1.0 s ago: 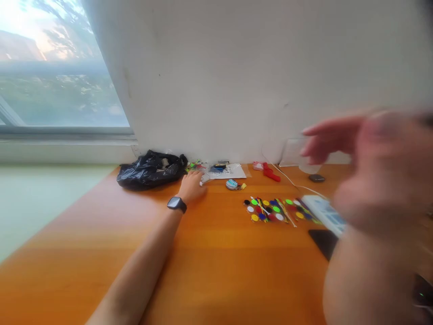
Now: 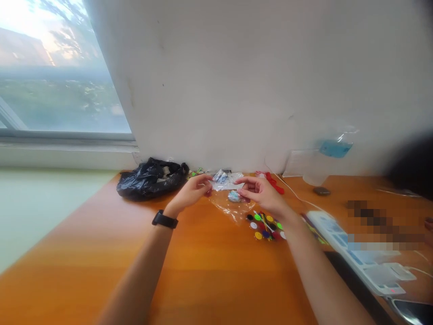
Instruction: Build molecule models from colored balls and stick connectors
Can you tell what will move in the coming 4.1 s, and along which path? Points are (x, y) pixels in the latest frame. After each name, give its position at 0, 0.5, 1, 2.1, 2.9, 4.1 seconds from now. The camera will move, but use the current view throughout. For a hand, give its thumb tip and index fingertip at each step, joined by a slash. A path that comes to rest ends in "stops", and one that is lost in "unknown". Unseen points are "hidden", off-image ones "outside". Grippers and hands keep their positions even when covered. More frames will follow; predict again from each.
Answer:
clear plastic bag: (229, 199) (227, 205) (221, 211) (222, 200) (222, 183) (227, 193)
left hand: (214, 186)/(215, 182) (217, 185)/(208, 196) (216, 200)/(219, 204) unknown
right hand: (237, 191)/(234, 185) (234, 196)/(232, 192) (225, 205)/(215, 201) (232, 190)/(233, 197) (241, 177)/(232, 175) (244, 205)/(216, 177)

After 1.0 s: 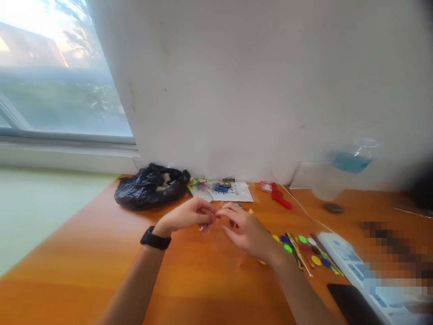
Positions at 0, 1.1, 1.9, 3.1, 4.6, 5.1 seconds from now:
clear plastic bag: (222, 237) (224, 229) (225, 205) (231, 230) (201, 227) (187, 260)
right hand: (227, 225)/(216, 220) (235, 214)/(237, 220) (247, 198)/(236, 193) (250, 241)/(218, 197) (255, 209)/(253, 215) (271, 239)/(266, 233)

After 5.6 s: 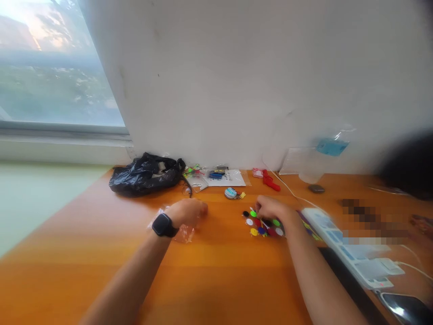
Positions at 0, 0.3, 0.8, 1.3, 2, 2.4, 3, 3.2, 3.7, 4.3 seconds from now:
white stick connector: (260, 219) (257, 215) (253, 203) (251, 191) (239, 210) (233, 217) (227, 217) (228, 217) (228, 214) (218, 225)
white round atom piece: (249, 221) (249, 221) (250, 222) hidden hidden hidden hidden hidden (219, 219) (220, 219)
left hand: (197, 221)/(203, 218) (227, 219)/(229, 219) (248, 237)/(256, 228) (249, 237)/(247, 238) (243, 251)/(238, 251) (229, 239)/(227, 242) (221, 233)/(229, 235) (221, 234)/(231, 234) (223, 221)/(223, 216) (223, 224)/(224, 219)
right hand: (261, 219)/(258, 215) (260, 215)/(258, 213) (255, 204)/(255, 204) (251, 189)/(251, 190) (235, 201)/(237, 196) (231, 215)/(230, 218) (231, 218)/(226, 215) (230, 217)/(228, 216) (231, 216)/(232, 219) (223, 224)/(223, 226)

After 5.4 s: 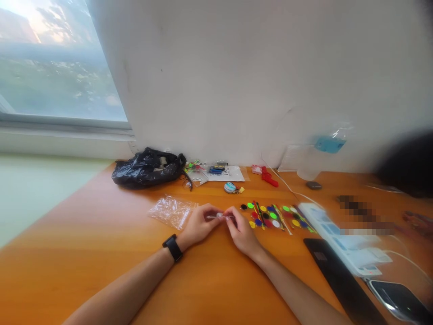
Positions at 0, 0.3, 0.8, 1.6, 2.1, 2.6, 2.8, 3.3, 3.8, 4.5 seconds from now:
white stick connector: (217, 217) (217, 217) (219, 212) (219, 210) (217, 209) (217, 209) (216, 209) (216, 210) (212, 205) (212, 212)
white round atom piece: (220, 216) (220, 215) (220, 212) (219, 210) (217, 209) (216, 209) (216, 209) (216, 209) (211, 209) (209, 212)
left hand: (226, 217)/(224, 217) (226, 217)/(223, 217) (222, 213)/(224, 212) (219, 207)/(221, 205) (220, 207)/(219, 209) (220, 206)/(218, 209) (220, 207)/(218, 208) (218, 204)/(216, 213) (218, 211)/(220, 211) (210, 215)/(214, 210)
right hand: (227, 217)/(225, 219) (227, 217)/(224, 218) (227, 215)/(225, 216) (231, 211)/(229, 200) (231, 209)/(228, 211) (224, 218)/(219, 212) (223, 219)/(218, 212) (223, 219)/(218, 211) (225, 217)/(219, 215) (261, 197)/(260, 200)

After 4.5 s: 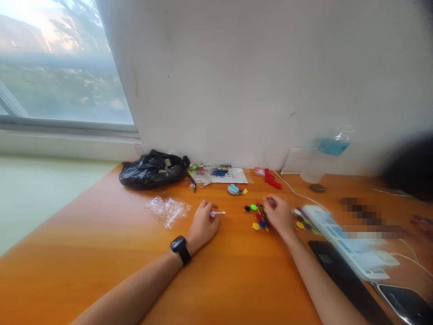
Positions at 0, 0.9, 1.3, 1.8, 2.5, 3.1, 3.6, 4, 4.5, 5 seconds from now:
white stick connector: (216, 213) (205, 209) (204, 208) stops
white round atom piece: (213, 213) (205, 210) (204, 208) stops
left hand: (214, 216)/(218, 211) (205, 210)/(210, 206) (206, 211)/(212, 206) (228, 229)/(233, 224) stops
right hand: (265, 198)/(264, 202) (259, 210)/(262, 213) (258, 209)/(262, 213) (258, 210)/(261, 213) (260, 211)/(262, 213) (260, 211)/(262, 214) (261, 212)/(261, 215) stops

